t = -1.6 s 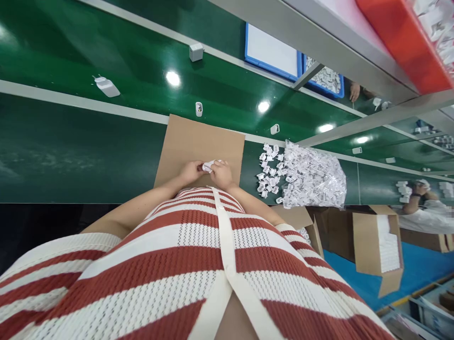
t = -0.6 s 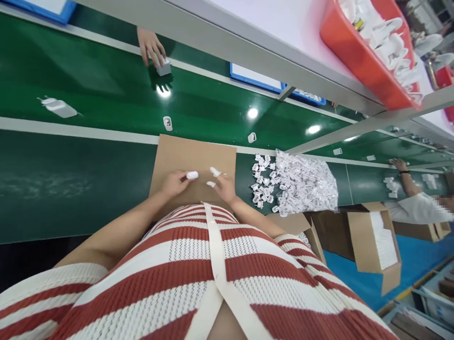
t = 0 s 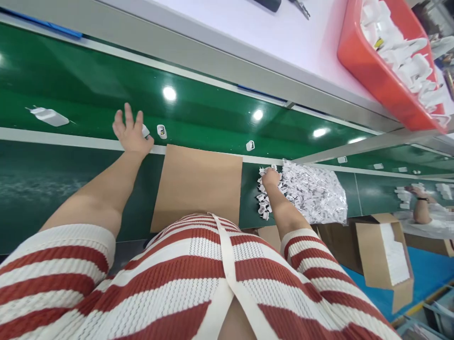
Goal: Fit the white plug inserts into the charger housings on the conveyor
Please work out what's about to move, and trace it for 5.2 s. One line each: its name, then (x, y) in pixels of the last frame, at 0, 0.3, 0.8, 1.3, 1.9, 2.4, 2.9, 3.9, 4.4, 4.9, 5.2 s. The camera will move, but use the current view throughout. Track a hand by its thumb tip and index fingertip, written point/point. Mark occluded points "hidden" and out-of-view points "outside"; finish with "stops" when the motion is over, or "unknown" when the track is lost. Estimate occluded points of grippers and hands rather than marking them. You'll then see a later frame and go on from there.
white charger housing: (145, 131) (120, 127) (120, 127) (120, 127) (120, 127) (120, 127) (120, 127) (120, 127) hidden hidden hidden
white charger housing: (162, 131) (161, 135) (208, 188) (209, 196) (205, 195) (207, 195) (207, 194) (155, 134) (141, 135) stops
white charger housing: (250, 145) (250, 145) (250, 145) (250, 145) (250, 145) (250, 145) (250, 145) (250, 145) (236, 168) (222, 189) (214, 202)
white plug insert: (264, 173) (259, 169) (244, 187) (220, 195) (212, 194) (212, 193) (211, 192) (159, 133) (136, 133) stops
white plug insert: hidden hidden hidden hidden hidden hidden hidden (260, 173) (255, 173) (237, 184) (227, 191)
left hand: (152, 136)/(142, 114) (158, 127)/(156, 127) (208, 181)/(205, 178) (209, 188)/(209, 183) (211, 189)/(209, 181) (209, 190)/(209, 184) (208, 192)/(208, 182) (160, 135)/(155, 131) (170, 132)/(178, 129) unknown
right hand: (265, 175)/(264, 171) (256, 171)/(257, 164) (242, 174)/(241, 172) (221, 186)/(219, 182) (218, 187)/(212, 185) (214, 188)/(211, 189) (212, 189)/(209, 188) (259, 178)/(257, 171) (253, 173)/(252, 168) unknown

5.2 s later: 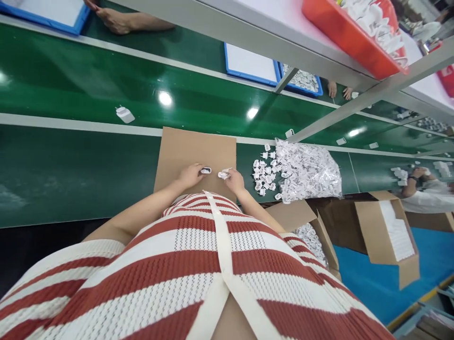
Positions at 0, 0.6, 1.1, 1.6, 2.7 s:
white charger housing: (206, 171) (204, 171) (201, 170) (200, 171) (193, 183)
white plug insert: (223, 175) (220, 172) (208, 168) (207, 170) (202, 175)
left hand: (205, 174)/(208, 168) (206, 172)/(206, 168) (207, 173)/(206, 170) (207, 174)/(205, 173) (200, 178)/(201, 175)
right hand: (224, 178)/(221, 173) (220, 172)/(218, 166) (213, 171)/(204, 170) (210, 171)/(204, 172) (207, 178)/(198, 170)

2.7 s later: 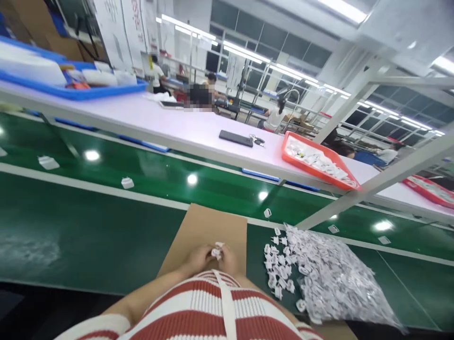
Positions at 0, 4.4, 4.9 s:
white charger housing: (215, 253) (138, 180) (138, 180)
white plug insert: (218, 251) hidden (135, 178)
right hand: (223, 256)/(216, 245) (265, 289)/(270, 291) (268, 288)/(270, 289)

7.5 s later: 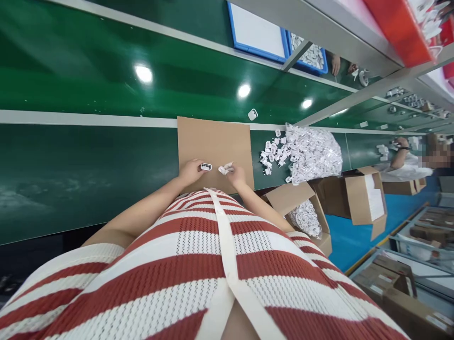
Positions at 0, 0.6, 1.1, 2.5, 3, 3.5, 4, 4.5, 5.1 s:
white charger housing: (206, 167) (204, 167) (205, 168) hidden (61, 75) stops
white charger housing: (253, 114) (253, 114) (253, 114) (253, 114) (227, 135) (204, 155) (209, 166) stops
white plug insert: (223, 170) (207, 167) (206, 167) hidden (41, 67) stops
white plug insert: hidden hidden hidden (261, 158) (254, 161) (240, 164) (228, 164) (224, 168) (214, 165)
right hand: (225, 172)/(223, 169) (216, 169)/(208, 162) (213, 171)/(207, 170) (262, 164)/(259, 157) (256, 162)/(255, 157) (239, 167)/(240, 159) (228, 165)/(228, 162) (222, 165)/(222, 161) (216, 168)/(208, 164)

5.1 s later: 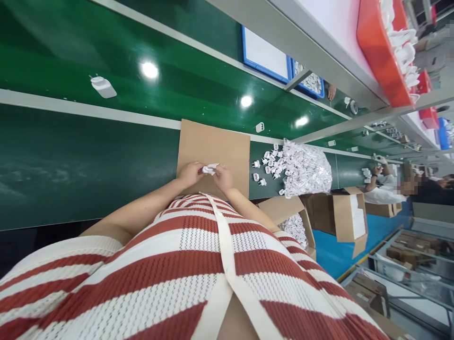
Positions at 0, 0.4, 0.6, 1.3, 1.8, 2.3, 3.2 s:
white charger housing: (206, 170) (206, 170) (206, 171) (192, 130) (174, 107) (153, 101) (153, 101)
white charger housing: (260, 127) (260, 127) (260, 127) (260, 127) (260, 127) (249, 111) (207, 165)
white plug insert: (211, 170) (210, 170) (209, 170) (195, 130) (175, 107) (150, 97) (150, 97)
white plug insert: hidden hidden hidden hidden (254, 166) (241, 170) (214, 165)
left hand: (206, 173)/(207, 170) (207, 173)/(209, 165) (207, 174)/(208, 166) (197, 134)/(194, 128) (189, 102)/(175, 83) (228, 124)/(231, 121) (210, 168)/(211, 159)
right hand: (214, 173)/(207, 169) (212, 175)/(206, 173) (212, 175)/(206, 171) (239, 169)/(239, 160) (253, 171)/(251, 165) (242, 168)/(240, 168) (218, 169)/(213, 164)

